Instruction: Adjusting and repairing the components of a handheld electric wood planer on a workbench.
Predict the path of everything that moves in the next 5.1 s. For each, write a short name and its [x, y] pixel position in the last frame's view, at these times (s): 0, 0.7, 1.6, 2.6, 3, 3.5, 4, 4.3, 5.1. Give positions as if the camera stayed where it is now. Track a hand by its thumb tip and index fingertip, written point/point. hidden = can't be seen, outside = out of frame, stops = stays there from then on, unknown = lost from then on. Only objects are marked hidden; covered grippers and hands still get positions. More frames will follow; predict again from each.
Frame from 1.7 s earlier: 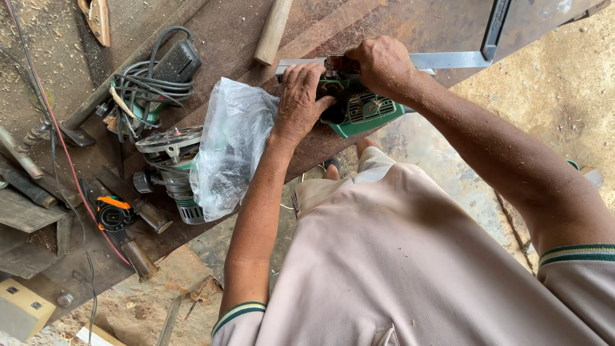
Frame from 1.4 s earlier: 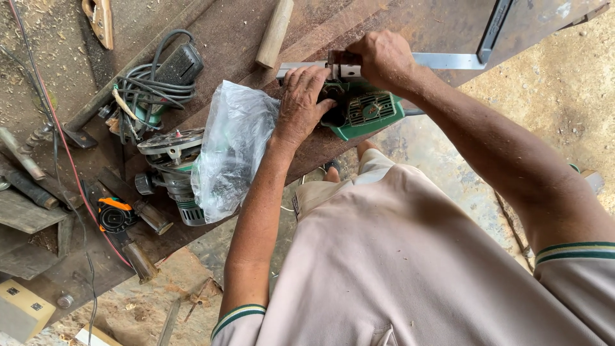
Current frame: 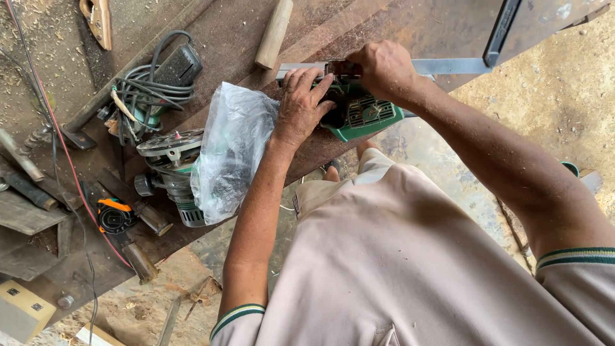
rusty steel try square with black handle: [437, 66] [434, 59] [437, 54] [438, 31] [438, 31] [438, 31] [438, 31] [441, 37] [441, 49]
right hand: [357, 69]/[345, 59] [356, 60]/[347, 54] [367, 42]/[355, 42] [330, 76]/[331, 76] [330, 81]/[341, 80] [333, 68]/[334, 67] [334, 60]/[341, 65] [386, 44]/[391, 29] [369, 42]/[345, 33]

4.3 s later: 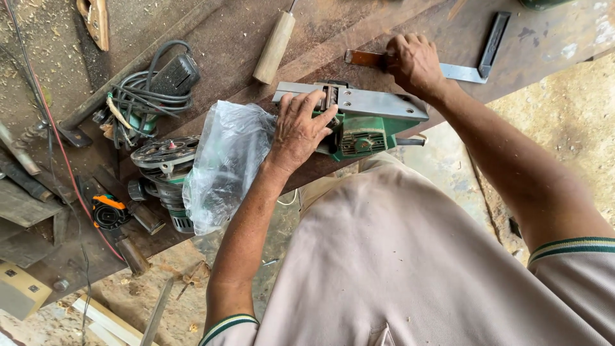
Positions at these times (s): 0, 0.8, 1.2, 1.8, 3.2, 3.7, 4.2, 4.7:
rusty steel try square with black handle: [442, 70] [439, 90] [436, 85] [435, 85] [440, 106] [442, 102] [444, 84] [443, 89]
left hand: [329, 135]/[334, 108] [334, 127]/[331, 103] stops
right hand: [389, 64]/[395, 49] [371, 66]/[348, 54] [359, 76]/[349, 65] [357, 79]/[348, 67] [368, 95]/[347, 79] [371, 94]/[346, 80] [374, 69]/[352, 59] [368, 81]/[349, 68]

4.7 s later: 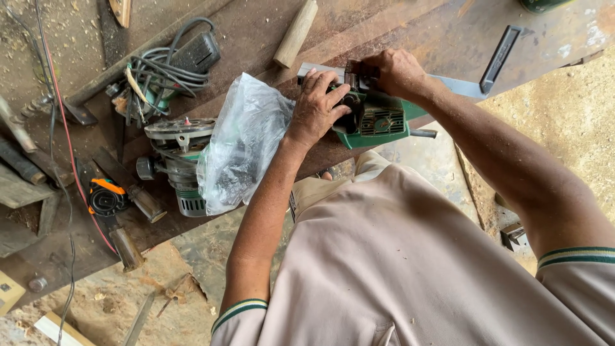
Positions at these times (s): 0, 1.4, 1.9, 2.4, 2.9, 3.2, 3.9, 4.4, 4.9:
green electric planer: [364, 106] [366, 109] [376, 120] [403, 121] [410, 113] [408, 107] stops
rusty steel try square with black handle: [444, 85] [448, 88] [500, 71] stops
L-shaped metal socket wrench: [400, 2] [400, 2] [400, 2] [413, 5] [446, 75] [440, 74] [426, 84] [444, 74] [436, 71]
left hand: [347, 113]/[347, 88] [347, 118]/[347, 93] [361, 123]/[339, 93] [393, 101]/[345, 90] [401, 95]/[351, 81] [402, 92]/[352, 80] [397, 99]/[351, 84] [403, 106]/[362, 86] [401, 107]/[361, 84]
right hand: [374, 77]/[356, 64] [379, 76]/[363, 66] [414, 46]/[417, 32] [409, 19]/[399, 12] [425, 85]/[415, 83] [421, 86]/[408, 81] [411, 95]/[395, 93] [428, 92]/[414, 88] [423, 95]/[405, 82]

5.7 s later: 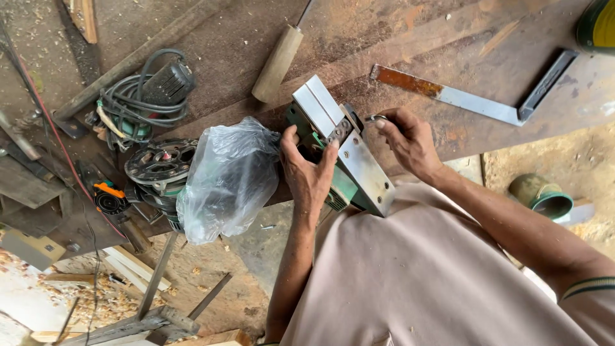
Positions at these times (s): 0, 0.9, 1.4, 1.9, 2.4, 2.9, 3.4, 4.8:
green electric planer: [341, 150] [337, 145] [329, 146] [332, 147] [332, 149] stops
L-shaped metal socket wrench: [386, 123] [360, 123] [353, 136] [360, 132] [358, 132] [380, 106] [353, 133] [354, 144]
left hand: [328, 143]/[292, 125] [329, 140]/[290, 121] [327, 141]/[290, 126] [329, 144]/[294, 127] [328, 144]/[294, 128] [330, 145]/[296, 130] [332, 145]/[299, 130] [333, 153]/[306, 133]
right hand: [374, 122]/[372, 117] [352, 125]/[346, 113] [345, 120]/[349, 125] [358, 128]/[356, 123] [349, 131]/[348, 119] [367, 116]/[369, 112] [347, 143]/[342, 126] [348, 151]/[345, 133]

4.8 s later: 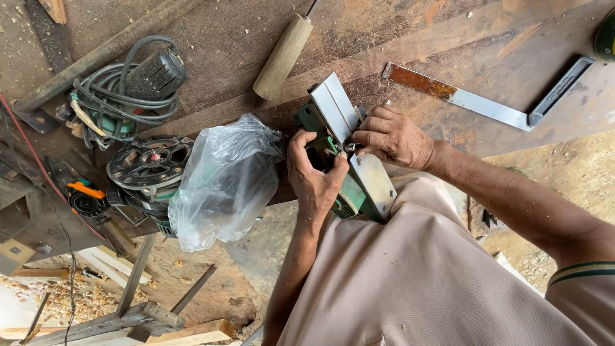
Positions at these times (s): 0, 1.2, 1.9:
right hand: [358, 154]/[355, 135] [352, 148]/[366, 149] [357, 145]/[368, 153]

